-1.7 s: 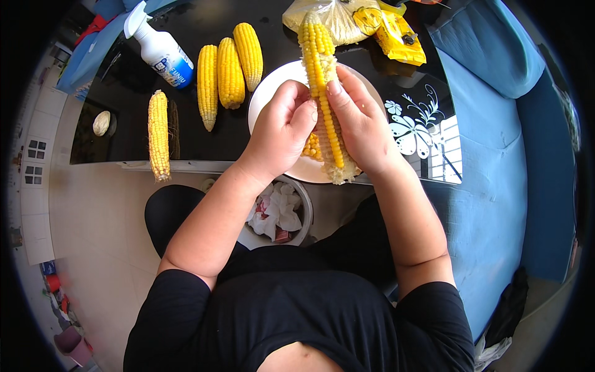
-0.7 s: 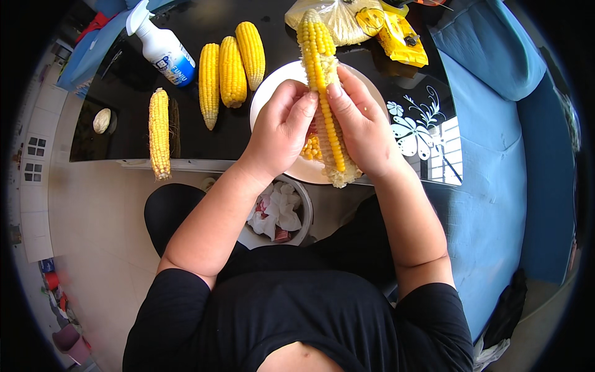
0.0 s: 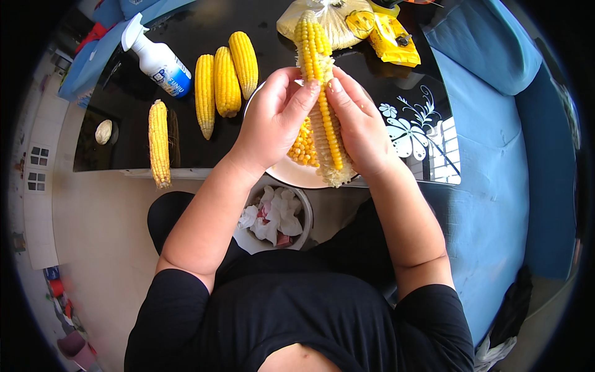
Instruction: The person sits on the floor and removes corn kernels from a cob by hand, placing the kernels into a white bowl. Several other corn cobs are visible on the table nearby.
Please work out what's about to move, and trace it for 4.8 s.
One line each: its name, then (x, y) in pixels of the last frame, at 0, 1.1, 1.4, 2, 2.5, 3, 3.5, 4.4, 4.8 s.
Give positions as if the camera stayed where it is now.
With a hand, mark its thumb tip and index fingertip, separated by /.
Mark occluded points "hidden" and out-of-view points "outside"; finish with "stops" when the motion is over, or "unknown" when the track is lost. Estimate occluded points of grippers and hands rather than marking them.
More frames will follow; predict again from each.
partly shelled corn cob: (321, 98) (323, 97) (322, 98) (320, 101) (319, 102) (318, 102) (316, 104) stops
left hand: (313, 85)/(314, 78) (307, 88)/(315, 72) (301, 85)/(315, 74) (304, 87)/(313, 77) (301, 82)/(312, 75) (295, 81)/(310, 74) (292, 85)/(307, 76) (294, 79)/(305, 77) (291, 79)/(303, 78)
right hand: (334, 80)/(315, 65) (334, 79)/(319, 66) (332, 81)/(318, 67) (331, 85)/(317, 70) (326, 87)/(316, 70) (328, 86)/(316, 72) (325, 89)/(312, 75) (323, 91)/(309, 79) unknown

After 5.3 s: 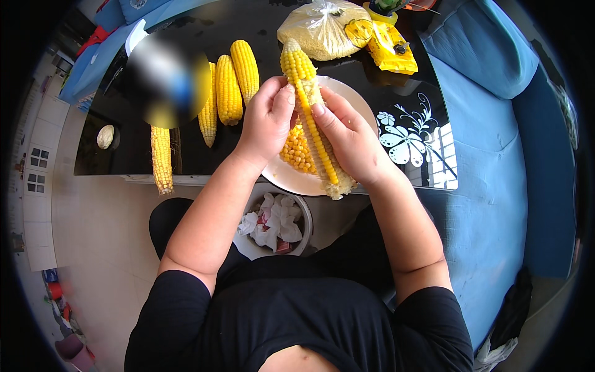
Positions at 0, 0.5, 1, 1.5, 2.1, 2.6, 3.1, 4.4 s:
partly shelled corn cob: (312, 117) (312, 119) (311, 119) (312, 121) (310, 122) (314, 122) (320, 119) (357, 99)
left hand: (289, 86)/(300, 86) (288, 83)/(299, 85) (282, 86)/(296, 88) (279, 83)/(295, 84) (272, 80)/(294, 83) (282, 83)/(294, 83) (283, 87)/(299, 83) (335, 138)/(329, 124)

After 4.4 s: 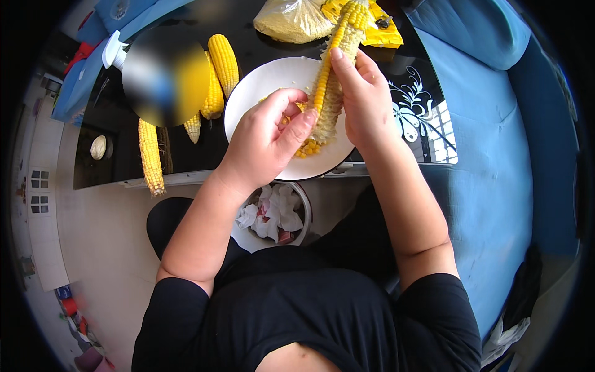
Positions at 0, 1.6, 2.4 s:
partly shelled corn cob: (334, 74) (323, 78) (319, 78)
left hand: (313, 117)/(307, 104) (301, 118)/(308, 98) (300, 120)/(310, 104)
right hand: (334, 52)/(329, 47) (322, 58)/(320, 47) (317, 62)/(319, 47)

